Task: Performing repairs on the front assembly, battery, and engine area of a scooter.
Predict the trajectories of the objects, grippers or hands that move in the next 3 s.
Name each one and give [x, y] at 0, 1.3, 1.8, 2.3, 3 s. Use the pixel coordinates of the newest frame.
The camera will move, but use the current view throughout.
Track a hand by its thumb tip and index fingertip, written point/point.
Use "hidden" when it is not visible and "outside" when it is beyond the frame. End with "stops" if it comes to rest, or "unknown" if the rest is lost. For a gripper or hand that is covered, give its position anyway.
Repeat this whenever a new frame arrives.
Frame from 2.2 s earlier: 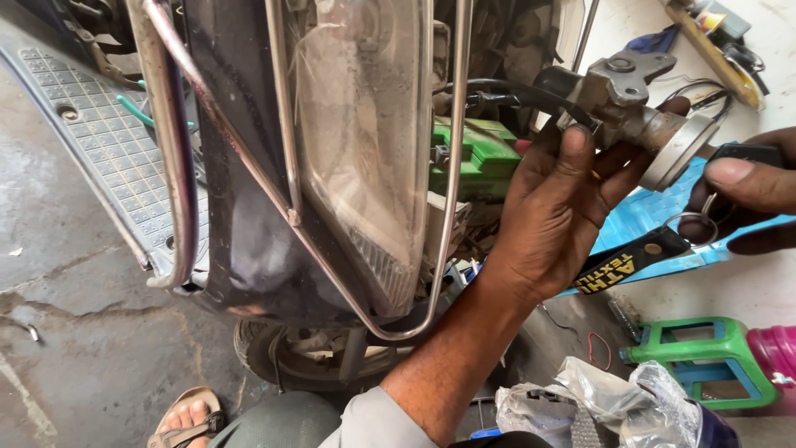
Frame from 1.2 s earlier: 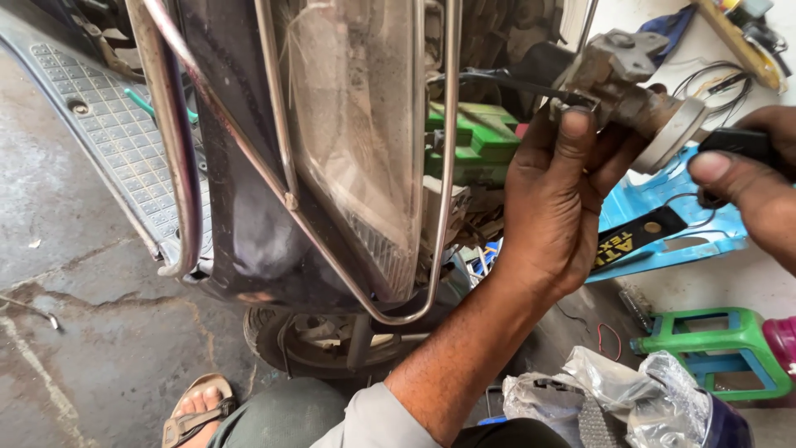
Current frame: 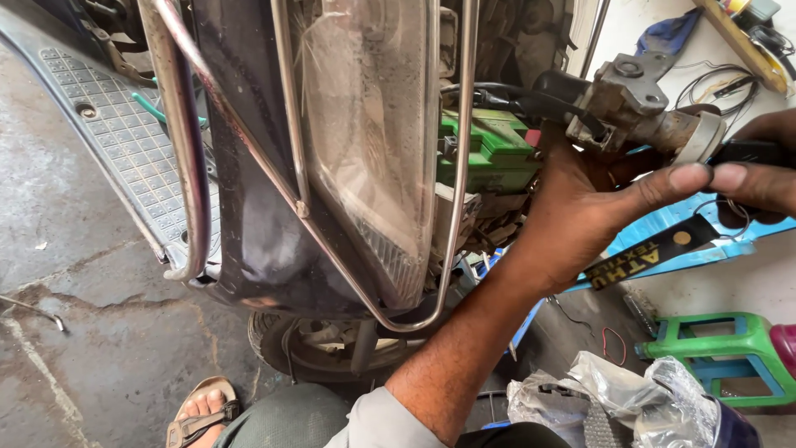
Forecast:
metal ignition lock assembly: [637, 115] [670, 103] [668, 88] [661, 95] [649, 105]
black key with strap keychain: [746, 154] hidden hidden [789, 176] [777, 135]
left hand: [687, 190]/[666, 151] [716, 165]/[700, 150] [707, 168]/[705, 139] [706, 175]/[698, 138] [698, 172]/[683, 156]

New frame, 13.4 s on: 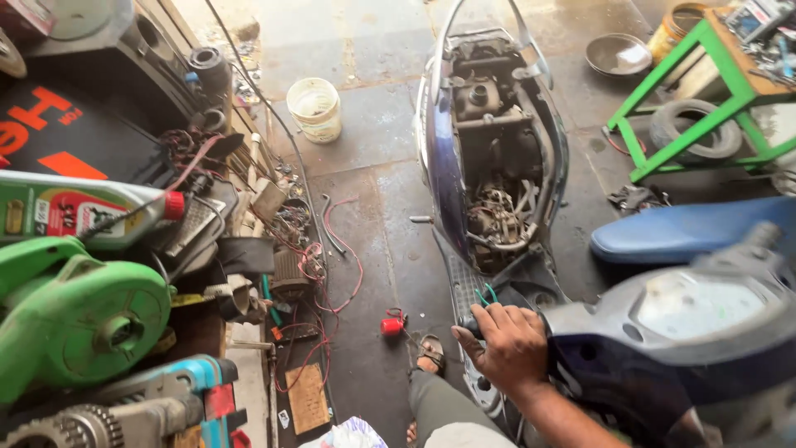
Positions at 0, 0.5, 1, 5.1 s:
teal-handled long-nose pliers: [486, 296] [486, 296] [486, 296] [532, 189]
right hand: [455, 330]/[476, 309] [466, 345]/[484, 320] [488, 327]/[491, 315] [549, 160]/[549, 158]

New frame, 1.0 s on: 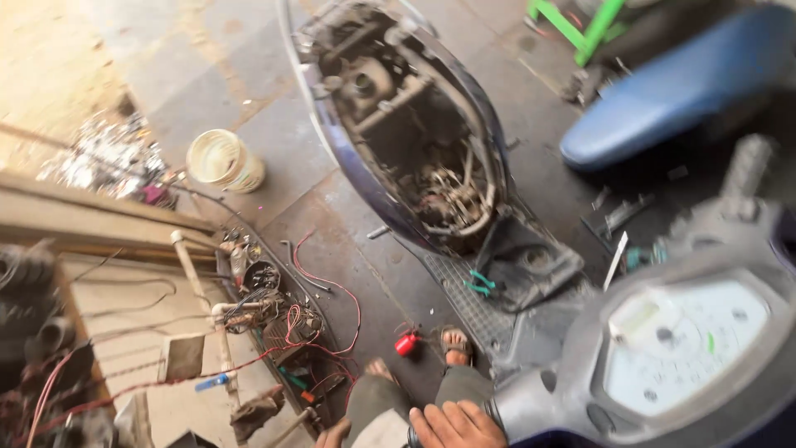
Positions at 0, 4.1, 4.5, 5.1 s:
teal-handled long-nose pliers: [483, 285] [375, 151] [323, 188] [331, 187]
right hand: [427, 420]/[419, 407] [341, 130]/[345, 119] [291, 159]/[320, 166] [304, 161]/[316, 160]

